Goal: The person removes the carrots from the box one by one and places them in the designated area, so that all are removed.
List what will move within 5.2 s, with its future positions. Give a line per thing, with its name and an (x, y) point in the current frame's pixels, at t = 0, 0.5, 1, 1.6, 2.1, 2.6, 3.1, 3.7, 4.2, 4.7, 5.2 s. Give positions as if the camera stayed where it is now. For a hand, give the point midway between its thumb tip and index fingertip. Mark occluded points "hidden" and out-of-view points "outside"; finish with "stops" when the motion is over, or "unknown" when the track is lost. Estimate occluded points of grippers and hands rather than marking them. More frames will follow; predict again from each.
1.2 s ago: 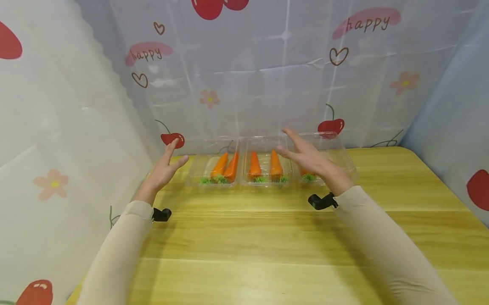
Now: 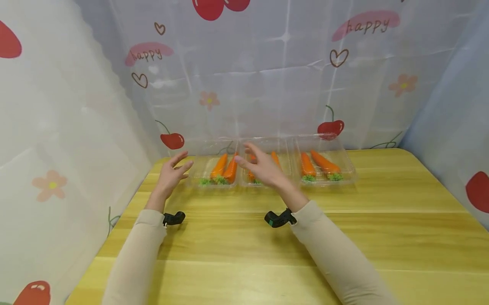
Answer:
clear plastic clamshell box: (215, 166) (215, 166) (212, 167) (208, 169) (203, 171) (198, 175) (195, 179) stops
dark orange toy carrot: (231, 169) (231, 169) (226, 171) (222, 170) (218, 170) (213, 172) (209, 173) stops
light orange toy carrot: (219, 168) (219, 168) (214, 170) (210, 172) (206, 174) (201, 177) (198, 179) stops
left hand: (192, 156) (193, 160) (191, 164) (187, 171) (183, 175) (182, 184) (180, 186) (178, 193) stops
right hand: (239, 150) (226, 165) (221, 175) (222, 178) (220, 182) (216, 185) (211, 183) (217, 186) (206, 204) stops

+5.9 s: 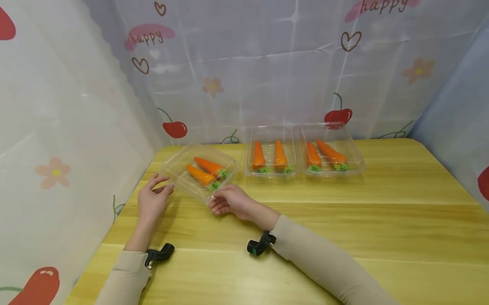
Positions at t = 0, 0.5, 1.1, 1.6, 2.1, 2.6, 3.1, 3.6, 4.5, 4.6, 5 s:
dark orange toy carrot: (210, 167) (206, 170) (203, 173) stops
left hand: (173, 181) (163, 182) (162, 190) (161, 200) (162, 200) (162, 199) (163, 199) (163, 197) stops
right hand: (214, 197) (222, 196) (228, 195) (229, 193) (234, 193) (225, 200) (223, 200) (223, 199) (224, 195) stops

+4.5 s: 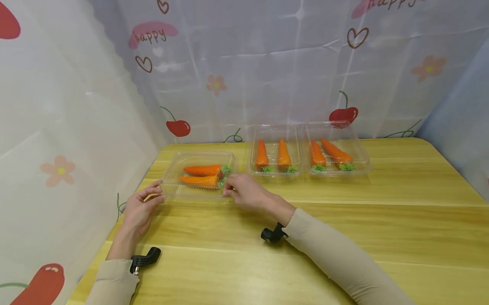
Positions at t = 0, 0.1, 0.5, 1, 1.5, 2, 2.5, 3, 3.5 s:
right hand: (226, 195) (226, 195) (226, 194) (226, 188) (223, 172) (220, 148) (227, 132) (230, 129) (229, 138)

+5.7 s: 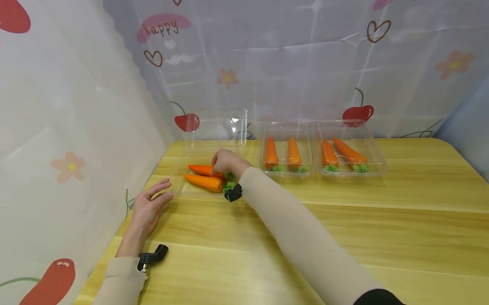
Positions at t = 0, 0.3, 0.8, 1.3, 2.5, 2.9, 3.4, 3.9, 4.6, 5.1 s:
dark orange toy carrot: (209, 171) (208, 170) (208, 169) (206, 157) (244, 155) (263, 158) (284, 159) (315, 162) (365, 161) (400, 156)
right hand: (214, 169) (214, 171) (213, 168) (210, 158) (248, 157) (267, 161) (289, 162) (321, 165) (371, 163) (402, 158)

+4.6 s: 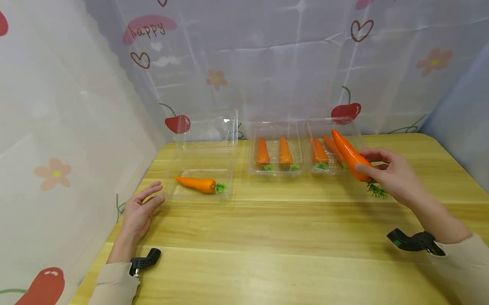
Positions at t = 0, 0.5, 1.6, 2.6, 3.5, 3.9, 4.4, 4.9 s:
dark orange toy carrot: (352, 158) (386, 151) (383, 165) stops
right hand: (358, 160) (388, 154) (391, 165) (395, 159) (360, 143) (327, 145) (296, 154) (269, 164)

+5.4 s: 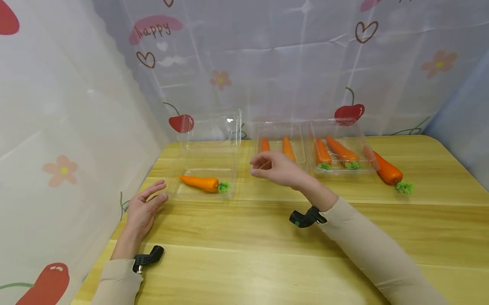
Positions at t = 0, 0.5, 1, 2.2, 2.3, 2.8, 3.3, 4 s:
right hand: (253, 170) (237, 171) (222, 171) (205, 166) (205, 167) (203, 175) (205, 183) (199, 178)

